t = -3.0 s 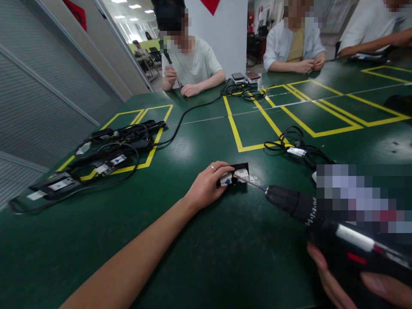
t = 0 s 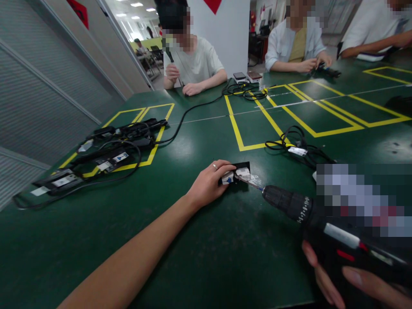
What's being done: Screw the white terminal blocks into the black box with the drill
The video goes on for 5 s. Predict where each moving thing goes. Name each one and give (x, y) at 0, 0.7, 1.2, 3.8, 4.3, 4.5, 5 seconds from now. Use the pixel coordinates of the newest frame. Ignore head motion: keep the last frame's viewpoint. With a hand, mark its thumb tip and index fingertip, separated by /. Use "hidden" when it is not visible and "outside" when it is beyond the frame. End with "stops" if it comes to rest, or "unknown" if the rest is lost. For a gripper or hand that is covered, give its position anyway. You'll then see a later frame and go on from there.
right hand: (344, 263)/(310, 256) (345, 262)/(307, 249) (339, 263)/(312, 258) (345, 263)/(309, 248) (341, 265)/(311, 257) stops

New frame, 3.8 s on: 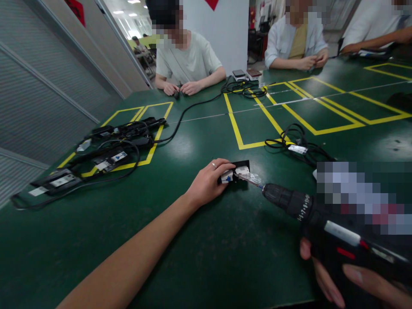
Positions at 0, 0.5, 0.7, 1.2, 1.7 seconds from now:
right hand: (346, 261)/(310, 247) (342, 263)/(312, 256) (346, 265)/(312, 257) (345, 265)/(313, 254) (346, 261)/(310, 248)

